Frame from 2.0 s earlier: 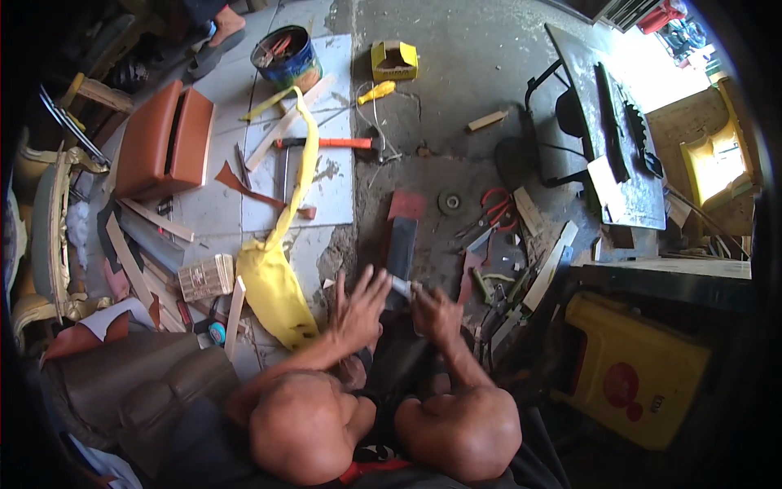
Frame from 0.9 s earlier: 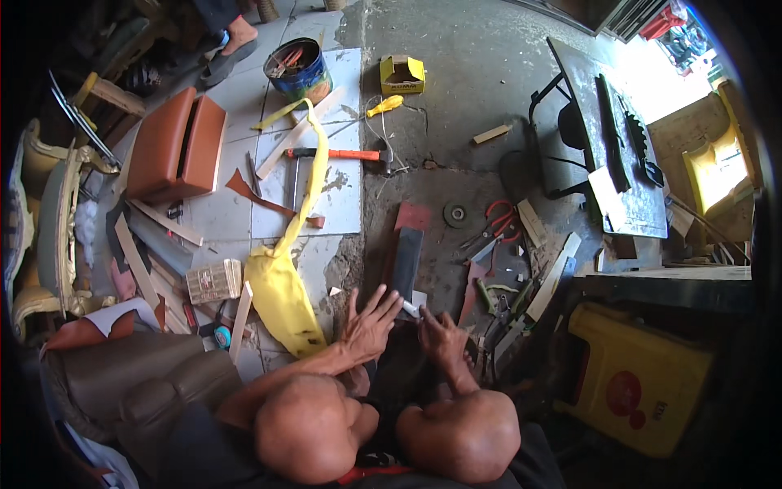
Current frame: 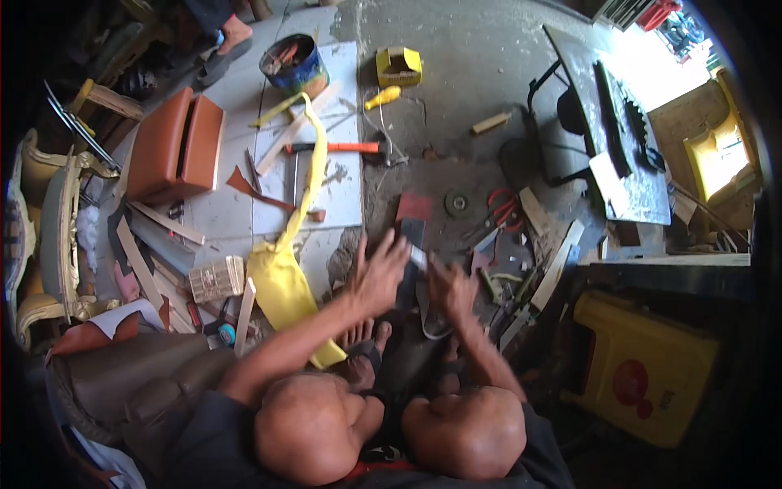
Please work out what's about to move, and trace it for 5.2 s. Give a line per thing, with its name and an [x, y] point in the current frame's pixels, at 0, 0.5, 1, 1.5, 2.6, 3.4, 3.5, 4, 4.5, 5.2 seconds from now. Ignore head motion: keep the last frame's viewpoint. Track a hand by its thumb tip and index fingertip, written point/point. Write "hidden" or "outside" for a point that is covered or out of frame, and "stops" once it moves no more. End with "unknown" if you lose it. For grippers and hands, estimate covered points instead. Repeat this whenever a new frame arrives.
small steel knife: [422, 260] [423, 298] [421, 247] [415, 316] [420, 281] [420, 238] [414, 296] [420, 262] [419, 274] [421, 267]
left hand: [397, 290]/[405, 261] [394, 306]/[404, 279] [398, 270]/[406, 244] [400, 313]/[407, 280] [393, 305]/[401, 277] [394, 267]/[403, 241] [393, 302]/[402, 275] [390, 283]/[400, 255] stops
right hand: [429, 287]/[429, 268] [429, 304]/[429, 287] [429, 277]/[429, 259] [434, 291]/[433, 274] [427, 297]/[427, 280] [425, 272]/[426, 250] [426, 291]/[425, 272] stops

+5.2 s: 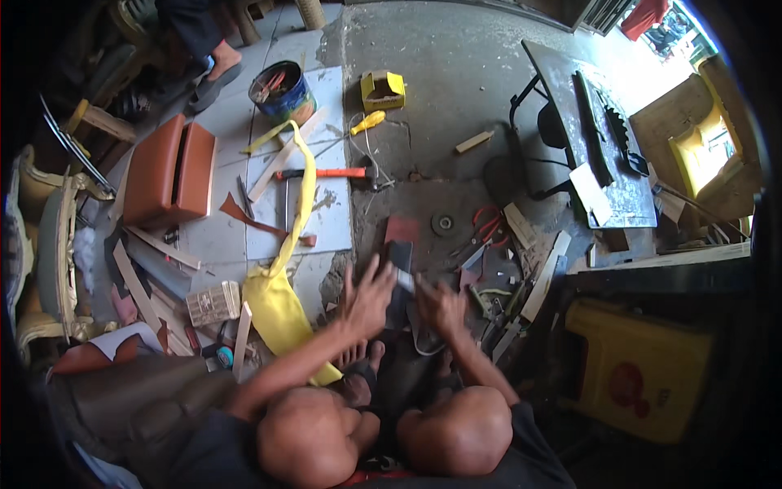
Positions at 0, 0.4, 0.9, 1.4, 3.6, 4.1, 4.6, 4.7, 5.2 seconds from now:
small steel knife: [408, 282] [409, 320] [405, 276] [409, 292] [408, 275] [408, 275] [410, 268] [406, 306] [410, 279]
left hand: [382, 302]/[388, 275] [383, 324]/[391, 297] [381, 306]/[388, 276] [383, 306]/[392, 277] [386, 282]/[392, 260] [385, 285]/[391, 261] [385, 280]/[391, 254] [389, 310]/[391, 284] [396, 293]/[397, 268]
right hand: [410, 304]/[410, 286] [416, 319]/[416, 301] [415, 300]/[413, 285] [415, 300]/[416, 279] [416, 284]/[418, 279] [413, 284]/[418, 277] [413, 287]/[418, 279] [414, 308]/[419, 299] [417, 294]/[422, 287]

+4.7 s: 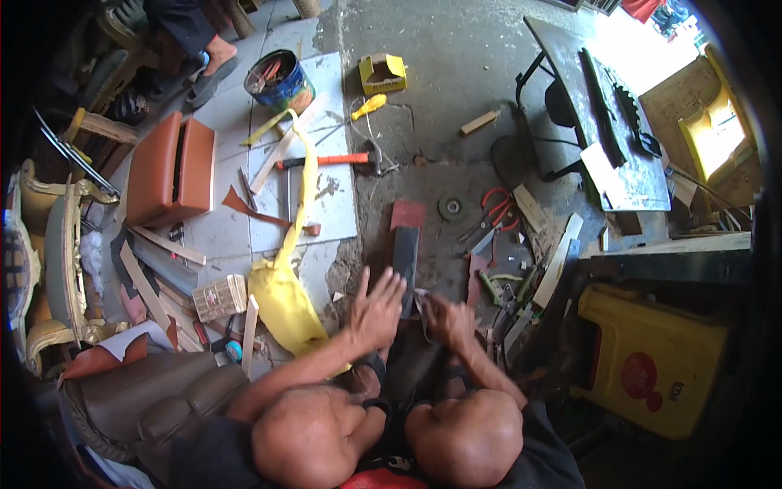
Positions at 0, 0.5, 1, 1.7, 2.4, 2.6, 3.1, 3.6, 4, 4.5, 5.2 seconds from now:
small steel knife: [418, 295] [423, 267] [439, 203] [459, 239] [424, 271] [421, 276] [416, 313] [415, 321] [419, 314] [418, 258] [414, 266]
left hand: [401, 299]/[403, 272] [408, 282]/[409, 256] [398, 234]/[404, 205] [397, 256]/[405, 246] [414, 289]/[387, 278] [406, 291]/[384, 279] [410, 314]/[409, 282] [412, 321]/[407, 289] [411, 322]/[406, 288] [416, 276]/[409, 240] [409, 286]/[406, 256]
right hand: [426, 296]/[432, 287] [429, 283]/[435, 276] [442, 217]/[446, 214] [462, 251]/[457, 253] [427, 278]/[433, 277] [425, 283]/[432, 284] [424, 306]/[430, 306] [422, 312]/[427, 311] [421, 306]/[427, 308] [423, 268]/[431, 272] [421, 277]/[428, 279]

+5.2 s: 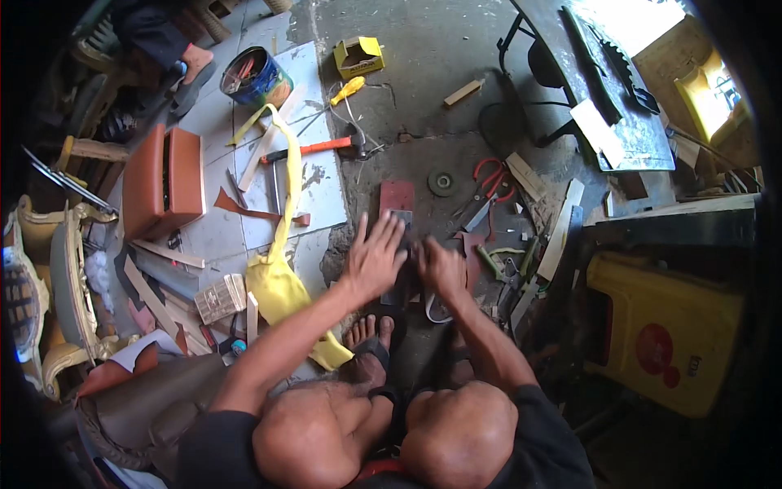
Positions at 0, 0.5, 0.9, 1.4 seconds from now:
small steel knife: [411, 248] [418, 261] [409, 303] [421, 274]
left hand: [407, 269]/[401, 239] [409, 264]/[406, 237] [401, 299]/[399, 270] [407, 282]/[406, 253]
right hand: [419, 259]/[427, 261] [423, 262]/[432, 265] [419, 288]/[427, 288] [425, 280]/[432, 282]

